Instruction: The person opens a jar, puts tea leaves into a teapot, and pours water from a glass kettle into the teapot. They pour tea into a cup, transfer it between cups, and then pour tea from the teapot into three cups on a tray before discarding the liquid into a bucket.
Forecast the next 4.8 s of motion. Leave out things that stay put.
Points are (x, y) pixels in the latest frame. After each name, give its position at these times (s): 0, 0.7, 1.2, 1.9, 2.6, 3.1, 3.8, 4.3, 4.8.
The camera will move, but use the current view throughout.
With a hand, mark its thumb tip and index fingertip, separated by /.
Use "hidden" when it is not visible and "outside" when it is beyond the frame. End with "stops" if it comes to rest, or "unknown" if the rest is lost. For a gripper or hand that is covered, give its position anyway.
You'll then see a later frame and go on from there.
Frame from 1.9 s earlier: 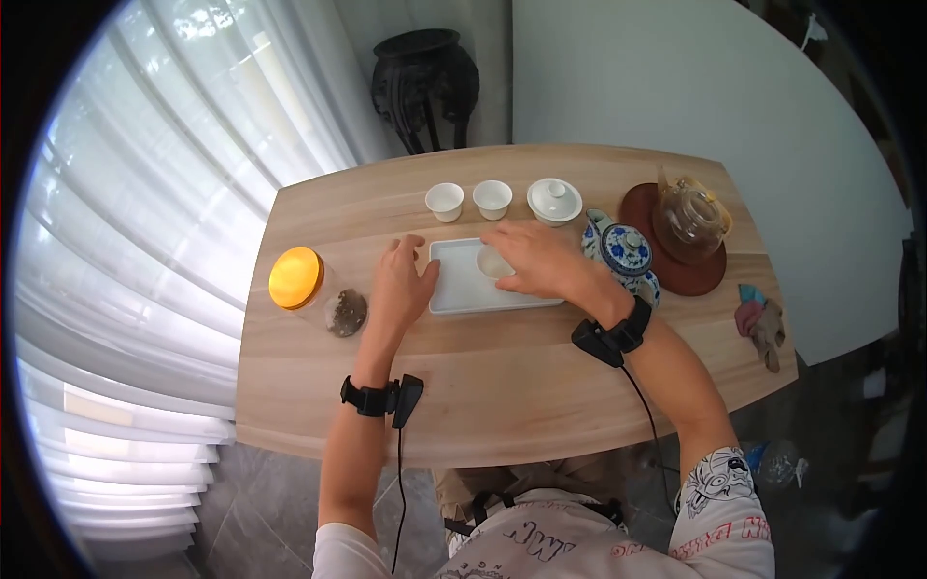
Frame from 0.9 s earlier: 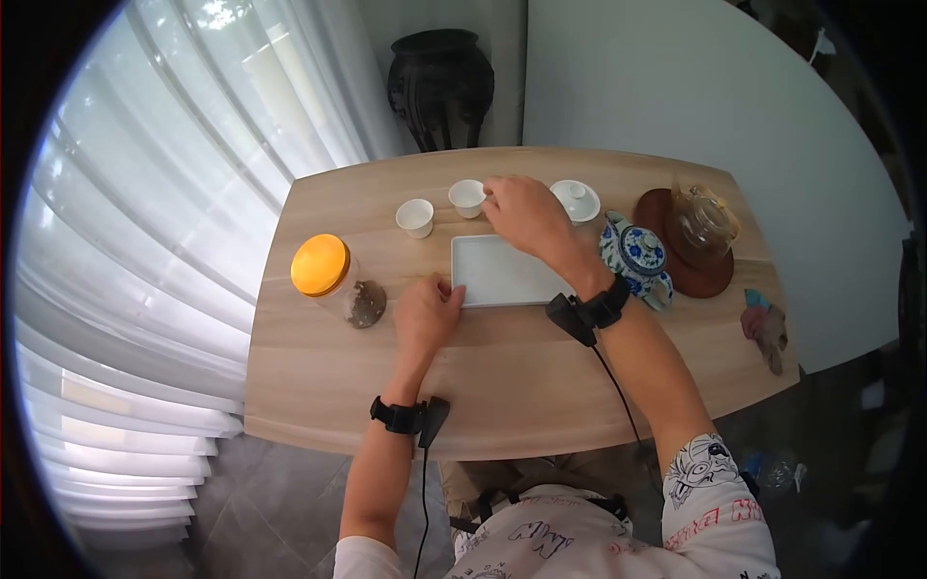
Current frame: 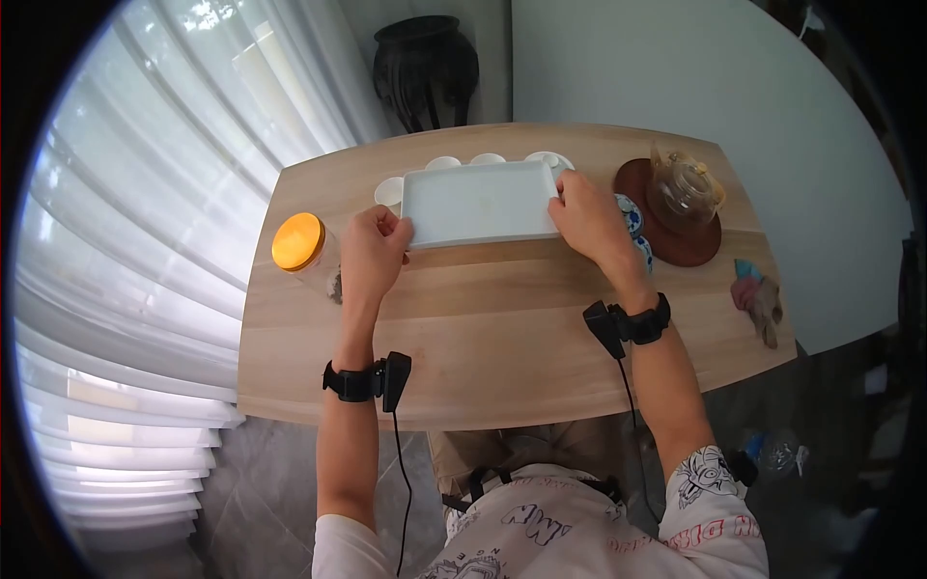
white rectangular tray: (481, 204) (471, 181) (470, 195) (479, 238) (489, 257) stops
left hand: (407, 223)/(401, 238) (389, 202)/(383, 218) (394, 214)/(388, 228) (412, 252)/(405, 265) (429, 276)/(419, 283) (429, 273)/(414, 279) (397, 236)/(404, 255) (409, 238)/(407, 249) (407, 198)/(385, 164)
right hand: (559, 199)/(563, 202) (560, 175)/(567, 182) (555, 188)/(560, 191) (546, 241)/(556, 238) (558, 252)/(560, 250) (546, 259)/(557, 254) (542, 243)/(553, 250) (515, 220)/(520, 203) (482, 183)/(477, 154)

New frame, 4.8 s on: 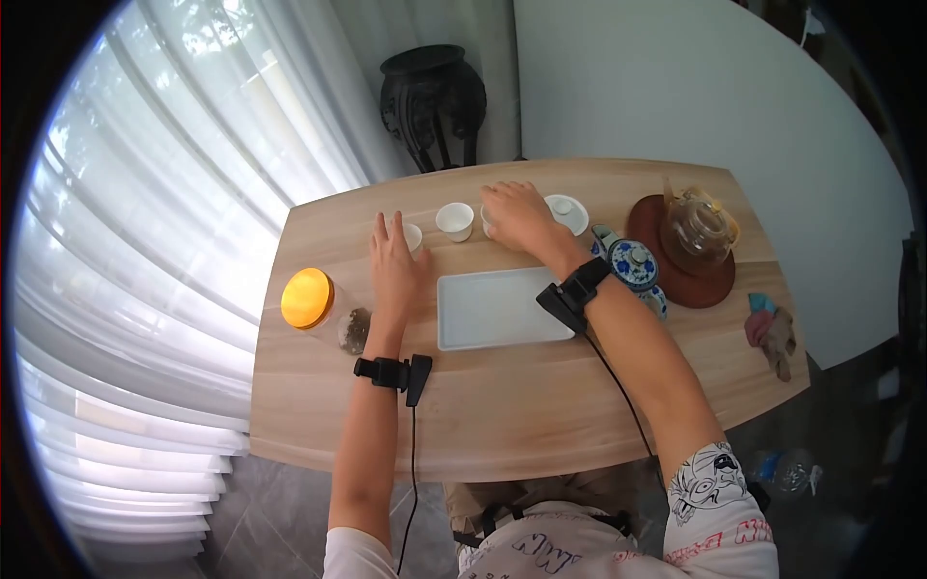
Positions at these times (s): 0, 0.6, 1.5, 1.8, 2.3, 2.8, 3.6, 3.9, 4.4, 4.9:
small white teacup: (407, 239) (434, 266) (469, 302) (459, 301) stops
small white teacup: (455, 221) (455, 221) (451, 222) (480, 246) (494, 296) stops
small white teacup: (494, 219) (525, 288) (524, 295) (524, 295) (534, 296) (542, 297) (549, 288) stops
left hand: (419, 249)/(395, 213) (450, 281)/(430, 242) (486, 326)/(461, 267) (471, 320)/(446, 267) (461, 320)/(440, 269) (471, 329)/(450, 274) (468, 322)/(451, 272) (470, 325)/(443, 269) (438, 289)/(419, 259) (417, 281)/(420, 271)
right hand: (494, 232)/(489, 201) (526, 309)/(511, 262) (457, 239)/(444, 202) (481, 266)/(464, 210) (498, 317)/(476, 260) (541, 317)/(523, 263) (576, 300)/(576, 242) (614, 236)/(613, 196) (661, 285)/(670, 283) (657, 303)/(667, 313)

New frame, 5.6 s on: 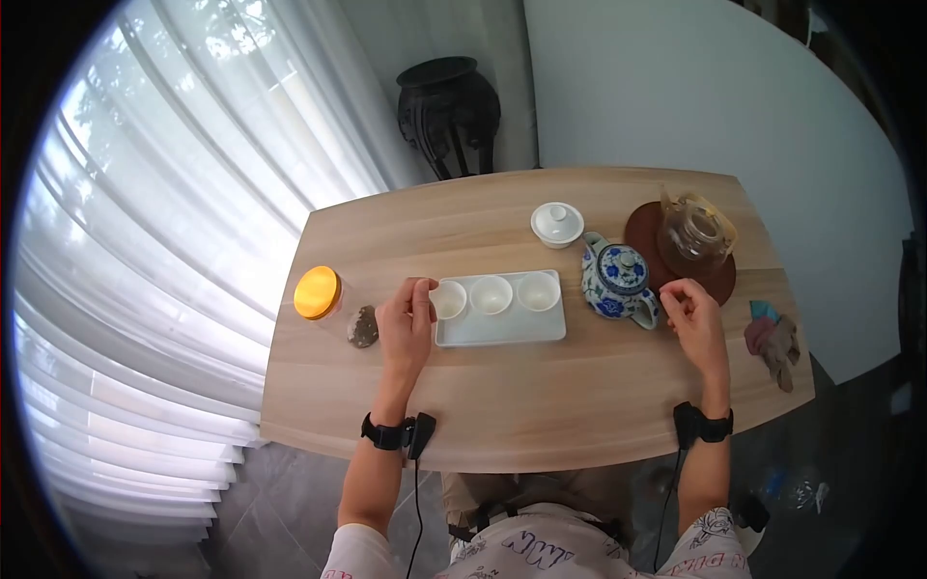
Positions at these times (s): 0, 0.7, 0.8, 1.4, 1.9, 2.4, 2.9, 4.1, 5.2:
left hand: (422, 281)/(430, 286) (434, 319)/(434, 317) (442, 326)/(442, 320) (442, 325)/(442, 316) (441, 329)/(441, 320) (440, 331)/(440, 321) (447, 326)/(444, 322) (447, 325)/(444, 315) (430, 311)/(431, 300)
right hand: (663, 295)/(664, 296) (559, 345)/(574, 333) (557, 342)/(572, 329) (592, 315)/(602, 304) (591, 223)/(596, 204) (605, 304)/(633, 230) (609, 309)/(643, 239) (562, 337)/(576, 327) (597, 337)/(608, 331)

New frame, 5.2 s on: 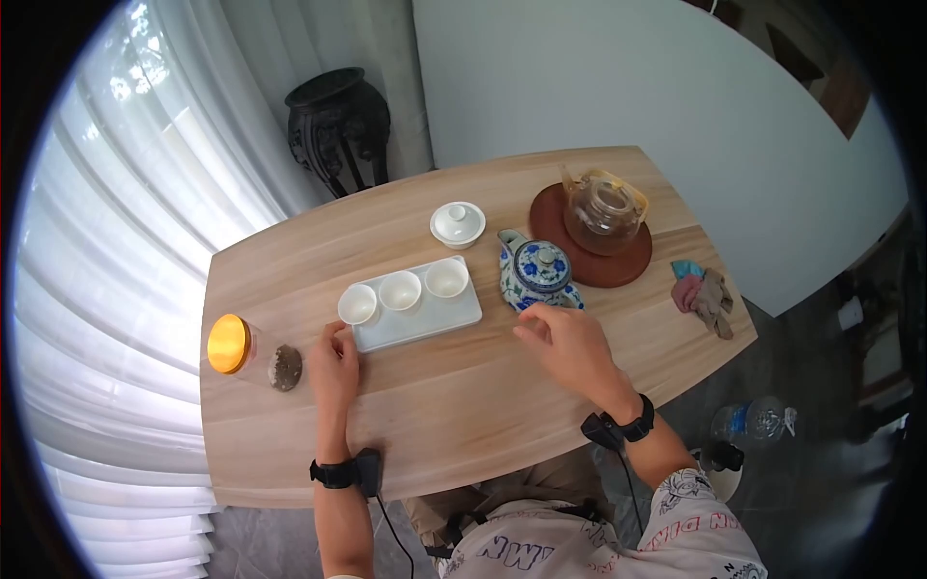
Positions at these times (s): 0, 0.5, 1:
left hand: (345, 339)/(344, 328) (319, 331)/(327, 322) (323, 321)/(336, 326)
right hand: (520, 333)/(531, 324) (570, 313)/(590, 317) (562, 300)/(580, 304)

